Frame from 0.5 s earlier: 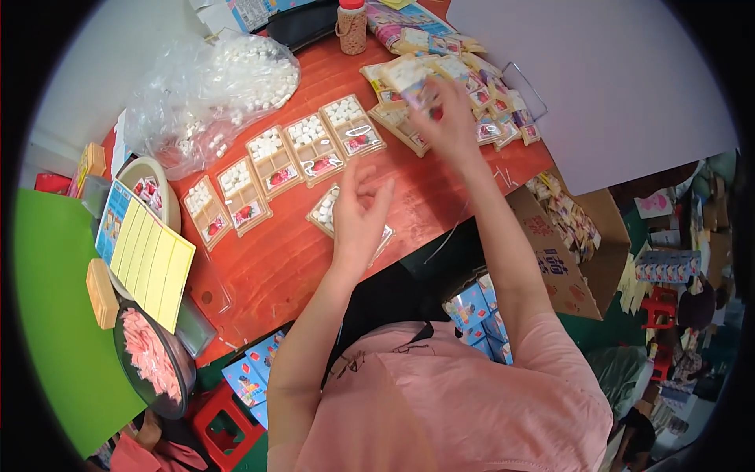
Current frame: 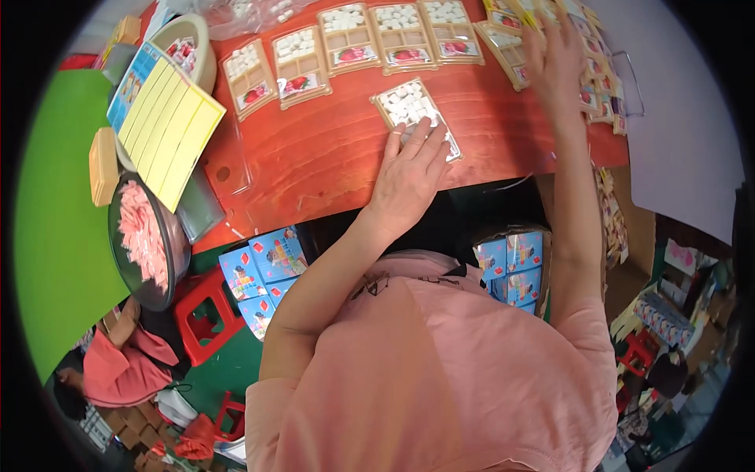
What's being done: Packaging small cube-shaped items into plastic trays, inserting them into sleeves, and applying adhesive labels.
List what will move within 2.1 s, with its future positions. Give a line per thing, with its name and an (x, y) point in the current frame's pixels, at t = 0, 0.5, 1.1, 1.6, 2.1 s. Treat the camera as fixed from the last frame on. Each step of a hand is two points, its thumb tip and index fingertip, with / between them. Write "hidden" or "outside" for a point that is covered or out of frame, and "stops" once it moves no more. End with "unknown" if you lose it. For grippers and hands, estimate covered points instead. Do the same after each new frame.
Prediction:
yellow backing sheet with blue labels: (163, 122) (163, 122) (210, 123) (219, 147) (238, 202)
left hand: (445, 169)/(446, 148) (241, 140)/(230, 133) (151, 122)/(132, 128) (162, 138)/(167, 129) (132, 267)/(167, 199)
right hand: (534, 32)/(541, 13) (247, 64)/(249, 61) (254, 109)/(252, 76) (296, 144)/(282, 121) (328, 133)/(328, 135)

